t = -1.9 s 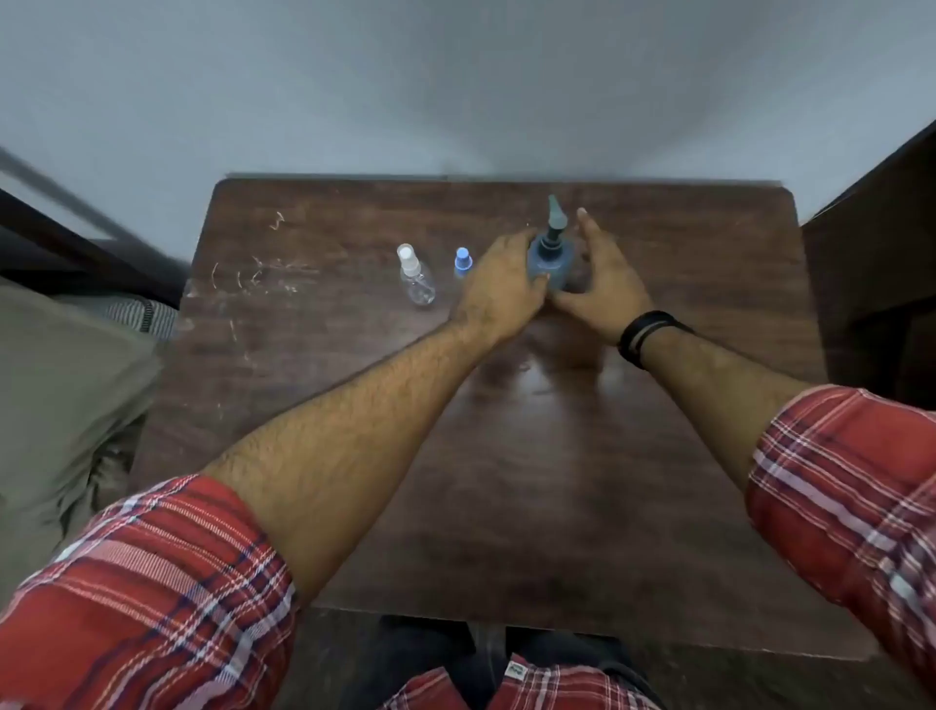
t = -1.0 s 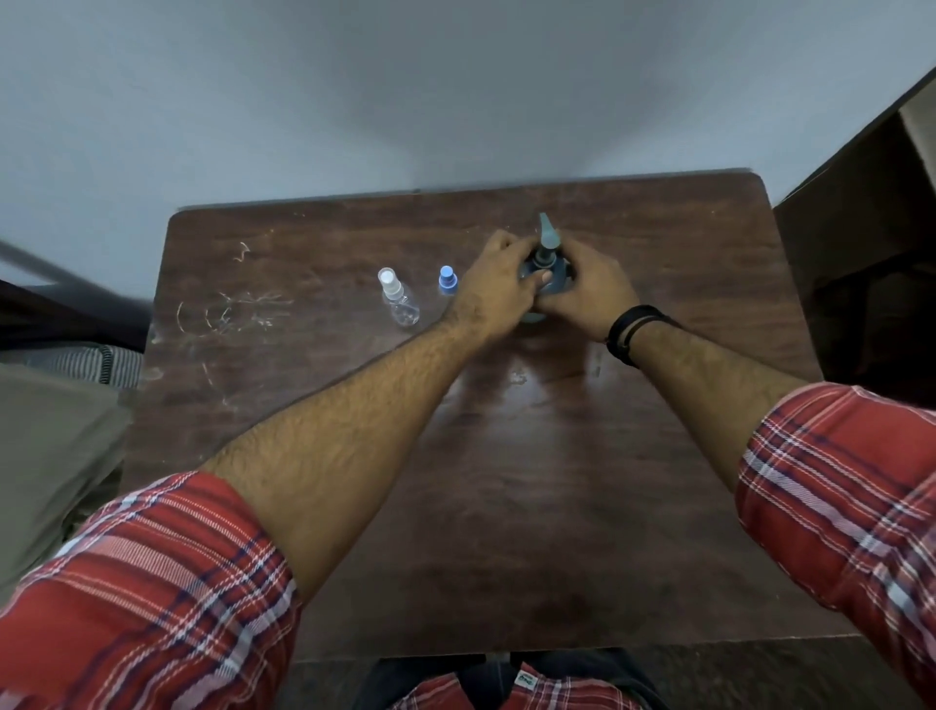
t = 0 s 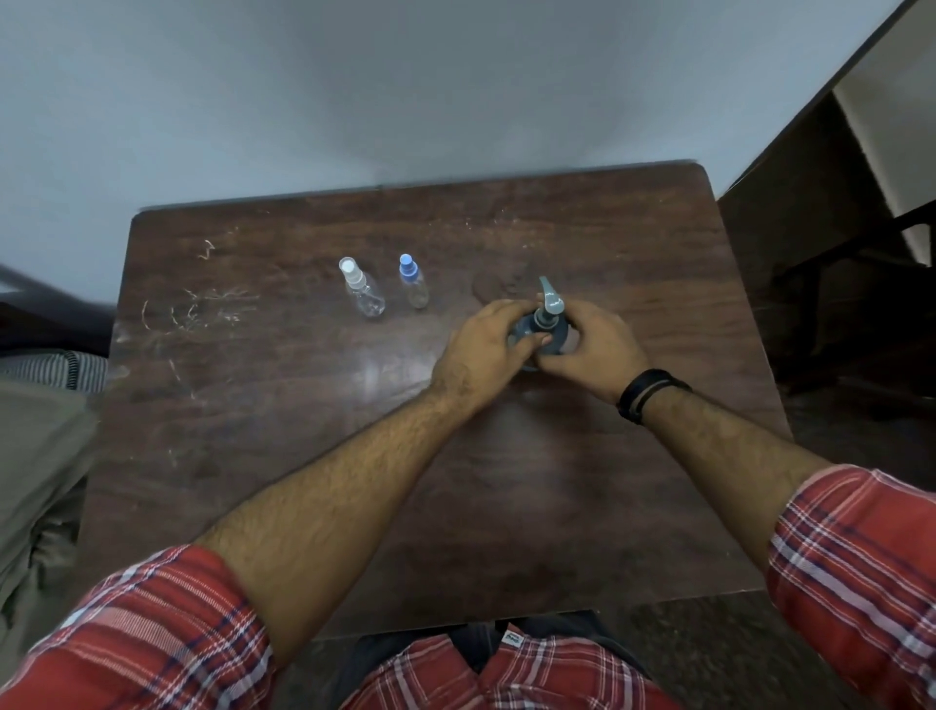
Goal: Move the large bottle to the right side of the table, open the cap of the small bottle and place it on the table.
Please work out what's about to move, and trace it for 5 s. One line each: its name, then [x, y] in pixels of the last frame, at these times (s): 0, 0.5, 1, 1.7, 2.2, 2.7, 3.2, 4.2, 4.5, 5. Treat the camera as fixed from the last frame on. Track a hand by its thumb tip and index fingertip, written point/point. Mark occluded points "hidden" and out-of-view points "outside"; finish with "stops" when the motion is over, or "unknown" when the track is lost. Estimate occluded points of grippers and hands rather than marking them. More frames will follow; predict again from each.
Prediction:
small clear bottle: [415, 291] [415, 291] [415, 291] [417, 287] [426, 377] [426, 387] [426, 389] [420, 397] stops
blue spray cap with tube: [408, 266] [408, 266] [408, 266] [414, 265] [424, 355] [423, 367] [426, 369] [418, 379] stops
left hand: [548, 334]/[538, 304] [554, 353]/[526, 308] [415, 316]/[402, 297] [408, 263]/[408, 240] [426, 369]/[429, 340] [426, 385]/[426, 362] [424, 386]/[430, 362] [411, 392]/[420, 361] [431, 400]/[423, 371] [419, 392]/[412, 372]
right hand: [532, 356]/[534, 307] [538, 386]/[580, 306] [430, 406]/[439, 375] [410, 289]/[413, 267] [419, 384]/[421, 357] [417, 392]/[420, 364] [421, 391]/[425, 369] [411, 396]/[421, 385] stops

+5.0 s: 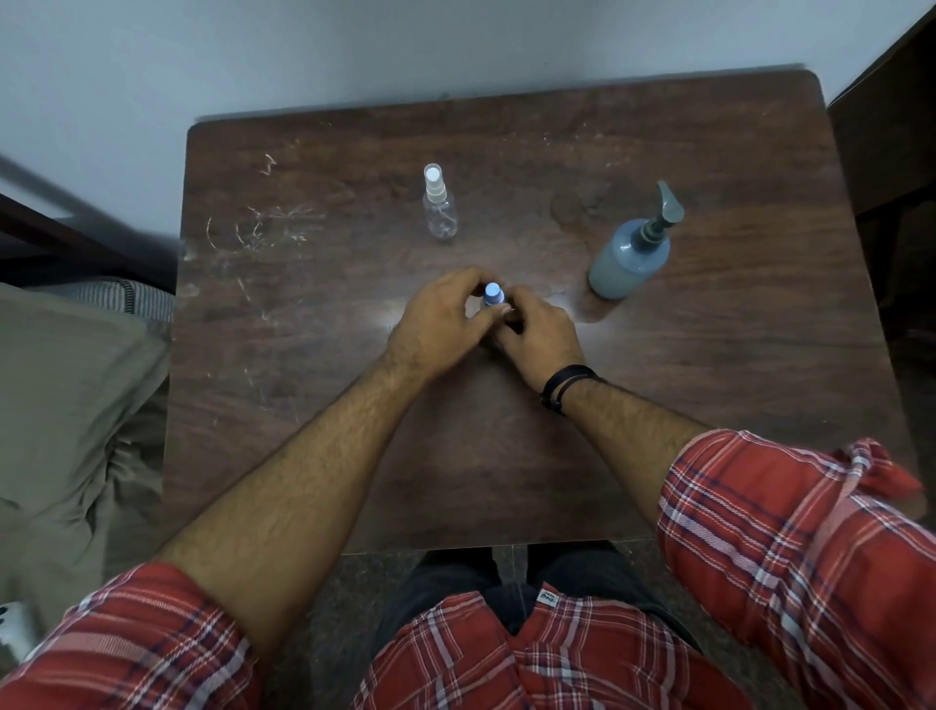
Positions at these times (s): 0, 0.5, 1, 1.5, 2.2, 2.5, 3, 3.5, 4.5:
blue spray cap with tube: [493, 296] [502, 295] [455, 202] [422, 316] [432, 327] [434, 329] [440, 339] [436, 293] [461, 318]
left hand: [502, 306]/[493, 287] [509, 306]/[494, 286] [463, 227]/[444, 200] [425, 328]/[410, 313] [437, 344]/[415, 315] [443, 345]/[421, 318] [449, 354]/[424, 322] [437, 306]/[422, 291] [451, 345]/[422, 303]
right hand: [489, 318]/[496, 305] [488, 316]/[495, 304] [482, 321]/[495, 307] [478, 328]/[494, 300] [490, 345]/[517, 286] [486, 341]/[512, 287] [481, 346]/[512, 288] [481, 346]/[511, 289] [488, 357]/[524, 293]

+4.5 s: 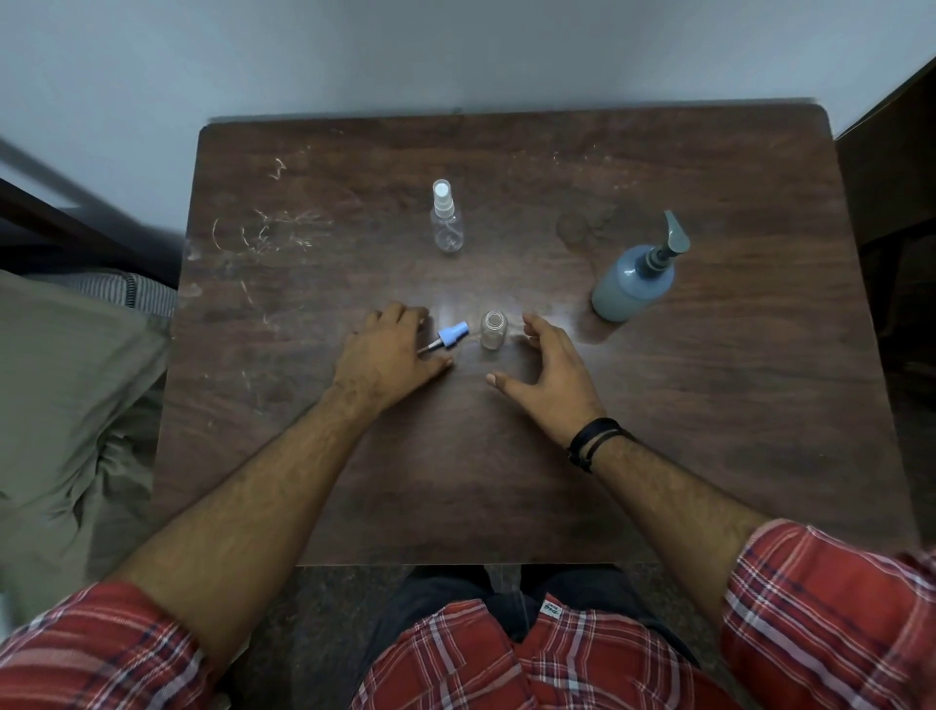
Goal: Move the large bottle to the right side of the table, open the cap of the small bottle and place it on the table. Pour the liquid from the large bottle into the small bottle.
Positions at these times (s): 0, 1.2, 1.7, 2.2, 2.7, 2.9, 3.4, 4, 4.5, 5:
left hand: [451, 359]/[424, 315] [482, 245]/[470, 231] [650, 273]/[655, 244] [681, 281]/[634, 256] [646, 281]/[648, 248] [667, 277]/[645, 243] [657, 277]/[657, 244] [677, 275]/[657, 242] [669, 274]/[641, 234] [675, 272]/[648, 250]
right hand: [487, 374]/[526, 311] [622, 352]/[665, 320] [610, 299]/[646, 248] [619, 295]/[640, 255] [616, 295]/[645, 255] [613, 298]/[644, 252] [615, 294]/[646, 254] [617, 293]/[648, 248] [615, 297]/[645, 252] [625, 291]/[647, 248]

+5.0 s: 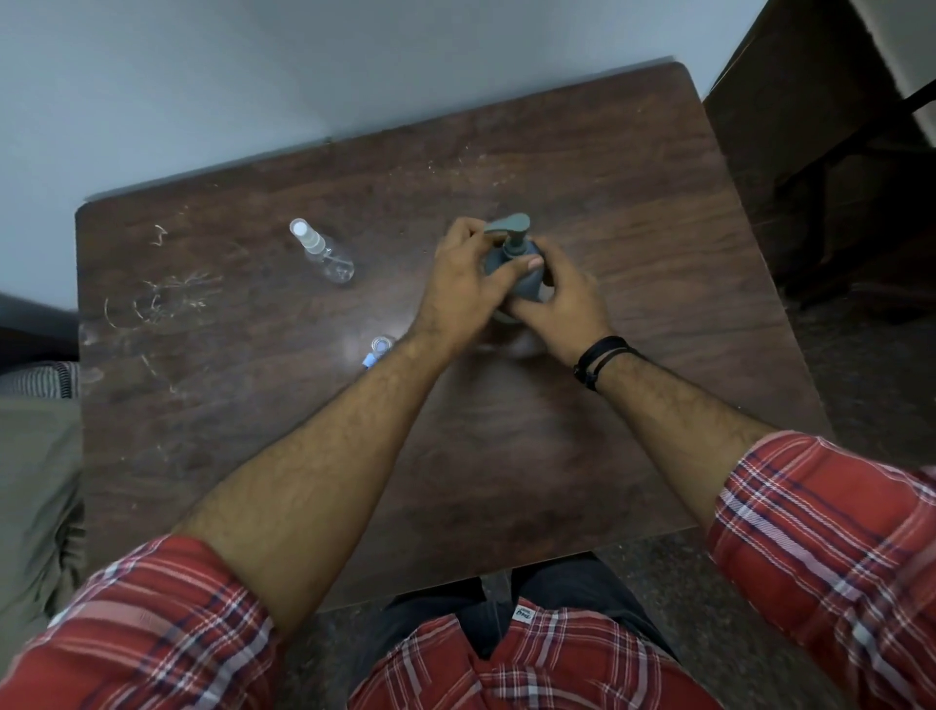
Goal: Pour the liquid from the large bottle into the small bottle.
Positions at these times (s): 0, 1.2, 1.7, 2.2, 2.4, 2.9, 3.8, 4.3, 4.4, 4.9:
large blue pump bottle: [513, 275] [450, 304] [408, 333] [399, 348] [420, 387] [438, 414] [437, 407] stops
left hand: [537, 264]/[515, 245] [460, 238]/[450, 238] [402, 265]/[398, 279] [372, 277]/[382, 302] [370, 343]/[356, 304] [403, 362]/[393, 330] [398, 359]/[394, 331] stops
right hand: [497, 292]/[513, 244] [422, 313]/[434, 258] [382, 343]/[397, 273] [359, 342]/[357, 216] [379, 377]/[380, 263] [408, 409]/[390, 325] [405, 399]/[381, 334] [399, 399]/[380, 334] [399, 399]/[386, 341] [395, 397]/[379, 333]

